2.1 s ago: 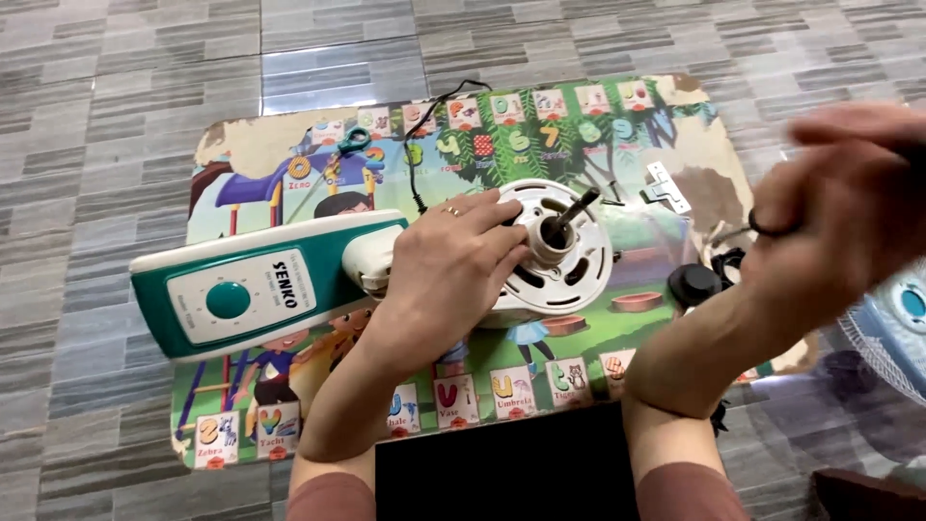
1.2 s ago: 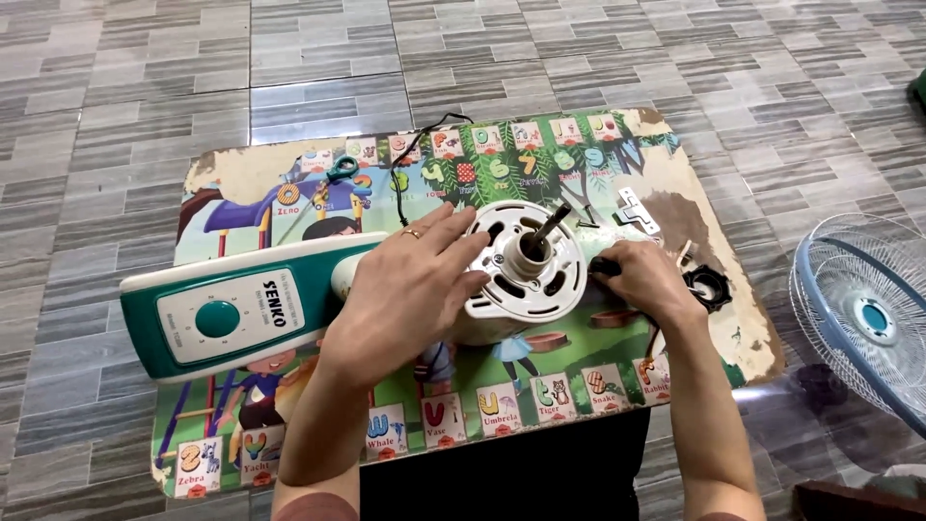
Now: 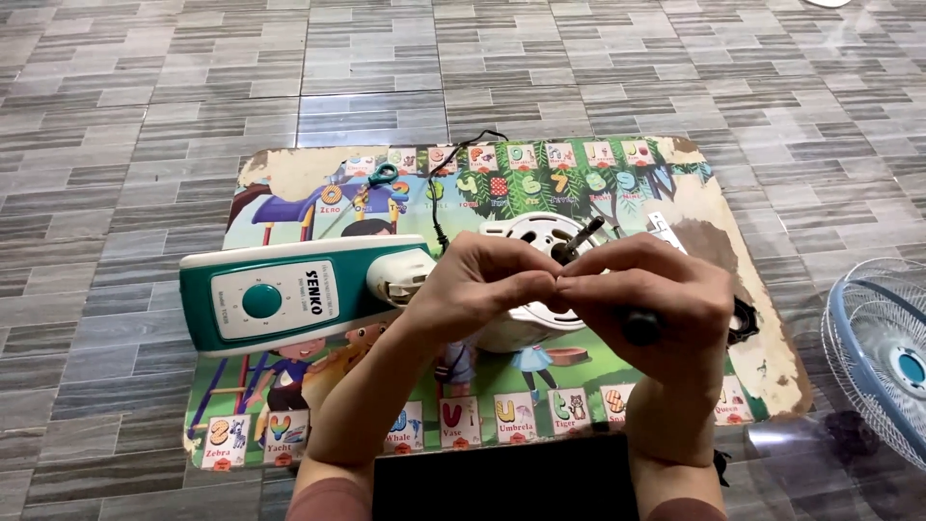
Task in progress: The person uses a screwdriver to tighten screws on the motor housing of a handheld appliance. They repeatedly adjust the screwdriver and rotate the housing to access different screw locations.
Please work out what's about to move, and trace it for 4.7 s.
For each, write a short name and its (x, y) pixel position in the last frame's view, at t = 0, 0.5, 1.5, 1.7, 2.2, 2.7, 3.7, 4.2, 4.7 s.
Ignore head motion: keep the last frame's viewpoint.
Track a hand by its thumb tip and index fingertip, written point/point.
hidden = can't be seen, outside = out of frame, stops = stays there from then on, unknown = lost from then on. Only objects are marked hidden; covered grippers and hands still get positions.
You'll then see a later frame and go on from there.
black-handled screwdriver: (637, 324) (704, 291) (729, 320) (726, 321) (704, 294) (664, 271) (655, 257) (637, 244) (635, 253)
small metal screw: (558, 276) (565, 279) (562, 295) (561, 293) (573, 286) hidden hidden (570, 286) (573, 285)
left hand: (555, 287)/(569, 284) (560, 288)/(562, 277) (558, 307)/(560, 286) (557, 306)/(558, 287) (577, 297)/(577, 283) (575, 298)/(572, 291) (564, 305)/(557, 281) (536, 340)/(535, 227) (541, 332)/(536, 231)
right hand: (560, 292)/(562, 293) (800, 314)/(704, 290) (882, 391)/(753, 311) (861, 394)/(743, 310) (793, 302)/(703, 280) (657, 233)/(632, 268) (622, 241)/(678, 194) (668, 267)/(645, 225) (650, 247)/(709, 239)

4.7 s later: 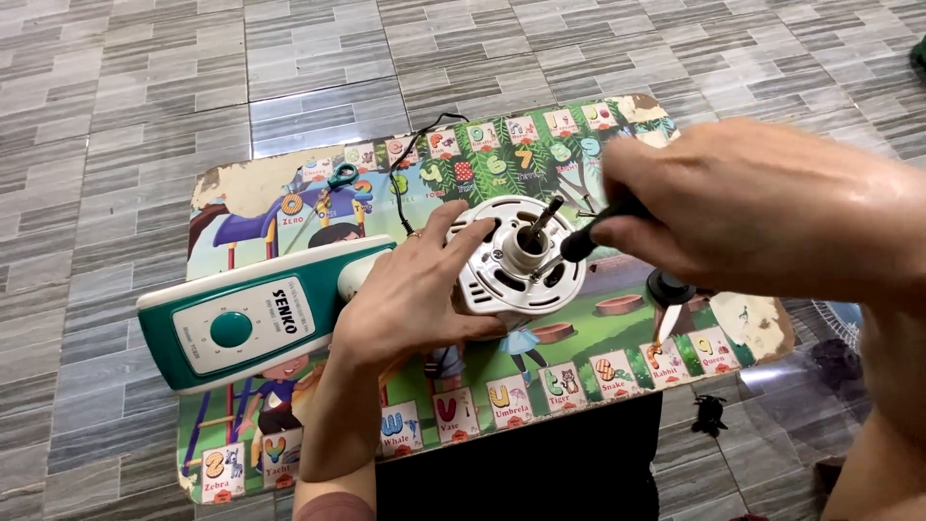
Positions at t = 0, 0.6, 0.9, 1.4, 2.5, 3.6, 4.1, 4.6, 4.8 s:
black-handled screwdriver: (590, 237) (582, 217) (571, 233) (590, 212) (591, 229) (580, 234) (584, 223) (579, 246) (562, 282)
left hand: (511, 327)/(494, 224) (507, 328)/(493, 222) (508, 328)/(490, 223) (509, 326)/(491, 221) (501, 327)/(491, 228) (501, 317)/(490, 311) (513, 329)/(495, 300) (502, 360)/(490, 332) (503, 358)/(487, 331)
right hand: (604, 230)/(661, 213) (588, 228)/(587, 188) (578, 233)/(619, 213) (580, 231)/(595, 171) (601, 242)/(597, 216) (572, 249)/(563, 247) (556, 197)/(578, 172) (567, 223)/(573, 205) (583, 267)/(554, 244)

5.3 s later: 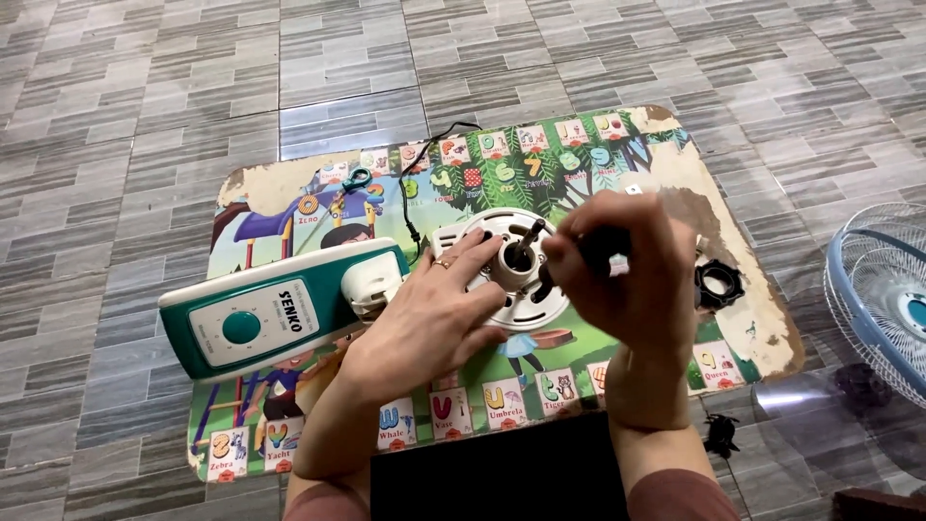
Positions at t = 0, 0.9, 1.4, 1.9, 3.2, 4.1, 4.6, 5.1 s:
black-handled screwdriver: (586, 255) (577, 255) (589, 233) (587, 201) (564, 205) (579, 220) (560, 217) (566, 211)
left hand: (508, 337)/(485, 319) (513, 337)/(489, 307) (541, 274)/(523, 270) (541, 269)/(525, 267) (546, 269)/(526, 267) (547, 264)/(521, 272) (539, 267)/(524, 266) (540, 265)/(525, 263)
right hand: (548, 240)/(583, 230) (539, 259)/(558, 242) (544, 232)/(558, 220) (555, 222)/(582, 135) (549, 208)/(575, 170) (538, 205)/(579, 217) (567, 220)/(587, 162) (570, 208)/(578, 164)

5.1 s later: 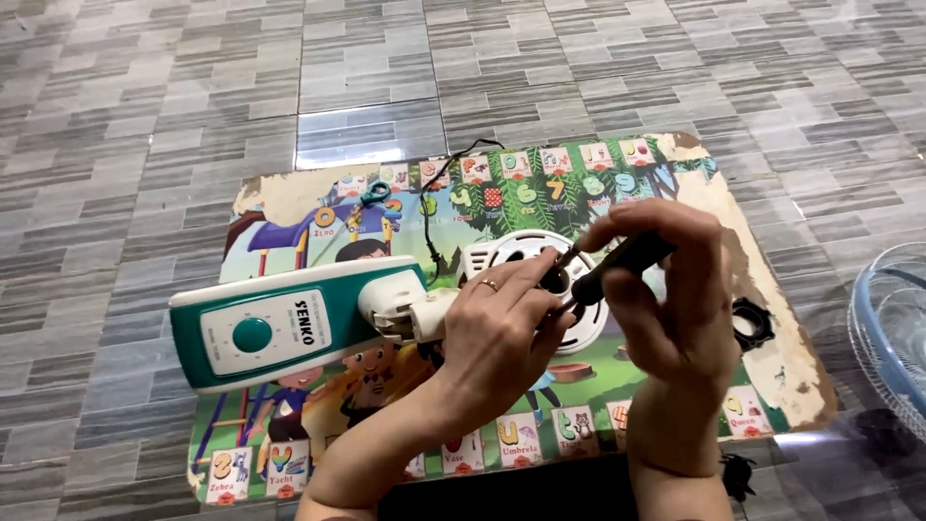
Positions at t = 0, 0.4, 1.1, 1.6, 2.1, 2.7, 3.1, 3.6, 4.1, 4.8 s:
black-handled screwdriver: (611, 271) (622, 283) (618, 278) (639, 281) (653, 286) (646, 284) (637, 283) (631, 283) (635, 282) (630, 292)
left hand: (569, 312)/(552, 309) (565, 318)/(547, 316) (573, 320)/(548, 272) (519, 365)/(501, 247) (517, 365)/(483, 236) (517, 364)/(488, 237) (517, 361)/(487, 234) (517, 360)/(483, 233) (576, 329)/(537, 321) (563, 311)/(551, 313)
right hand: (615, 268)/(626, 220) (614, 270)/(639, 230) (596, 252)/(631, 244) (629, 274)/(641, 256) (650, 269)/(661, 255) (632, 267)/(653, 257) (625, 271)/(638, 259) (609, 277)/(623, 261) (618, 275)/(631, 263) (607, 286)/(628, 278)

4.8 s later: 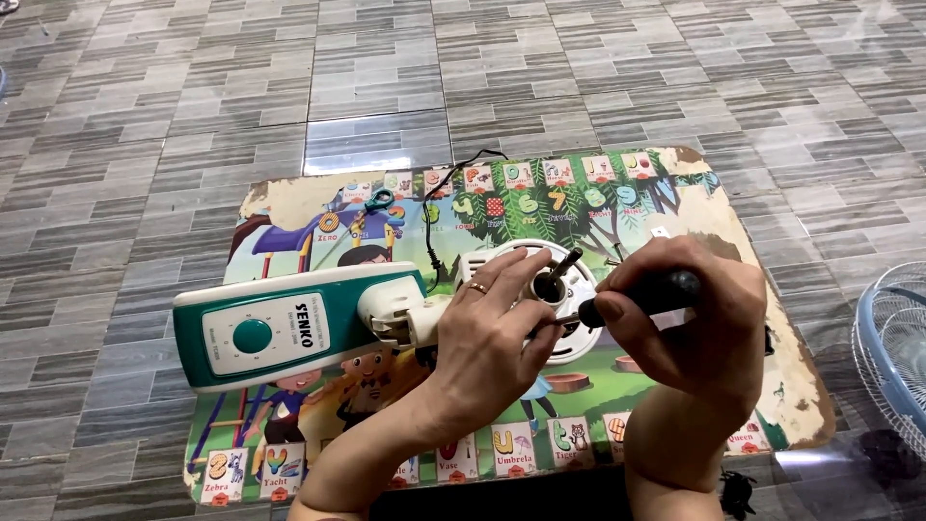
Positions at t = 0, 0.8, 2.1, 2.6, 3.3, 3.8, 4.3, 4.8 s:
black-handled screwdriver: (622, 301) (663, 307) (657, 267) (754, 287) (681, 297) (624, 303) (595, 359) (533, 374)
teal and white Senko fan body with motor housing: (382, 308) (382, 309) (382, 309) (382, 309) (382, 309) (382, 303) (358, 263) (396, 185)
left hand: (557, 319)/(546, 321) (555, 326)/(548, 322) (554, 323)/(558, 301) (548, 326)/(547, 306) (452, 403)/(432, 352) (486, 343)/(471, 293) (491, 342)/(451, 251) (439, 320)/(396, 215)
right hand: (599, 294)/(621, 287) (684, 282)/(694, 274) (676, 221)/(680, 225) (774, 236)/(773, 239) (640, 305)/(634, 300) (591, 296)/(581, 257) (568, 312)/(557, 312) (510, 319)/(502, 332)

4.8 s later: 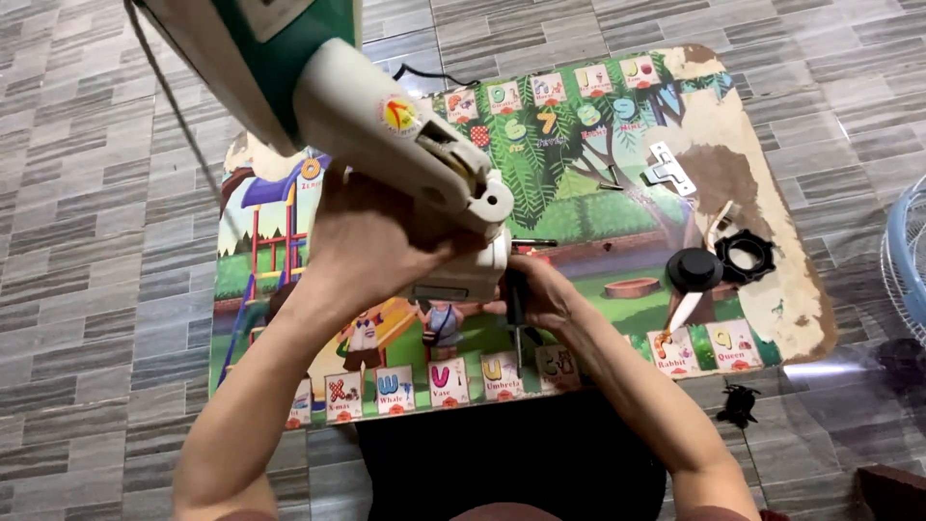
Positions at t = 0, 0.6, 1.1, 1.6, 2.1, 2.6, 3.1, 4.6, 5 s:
black-handled screwdriver: (515, 307) (556, 297) (557, 271) (570, 205) (509, 193) (545, 259) (508, 260) (494, 247) (498, 249)
teal and white Senko fan body with motor housing: (362, 123) (312, 175) (305, 190) (285, 200) (283, 204) (282, 203) (287, 204) stops
left hand: (408, 262)/(357, 157) (426, 296)/(378, 158) (380, 290)/(349, 160) (341, 270)/(316, 164) (340, 269)/(315, 164) (346, 280)/(319, 166) (352, 287)/(320, 162) (363, 284)/(325, 161) (369, 287)/(325, 163)
right hand: (490, 254)/(484, 268) (522, 259)/(526, 220) (526, 229)/(518, 206) (576, 160)/(580, 179) (511, 151)/(538, 175) (557, 252)/(581, 246) (495, 252)/(524, 254) (477, 240)/(499, 241) (481, 238)/(503, 240)

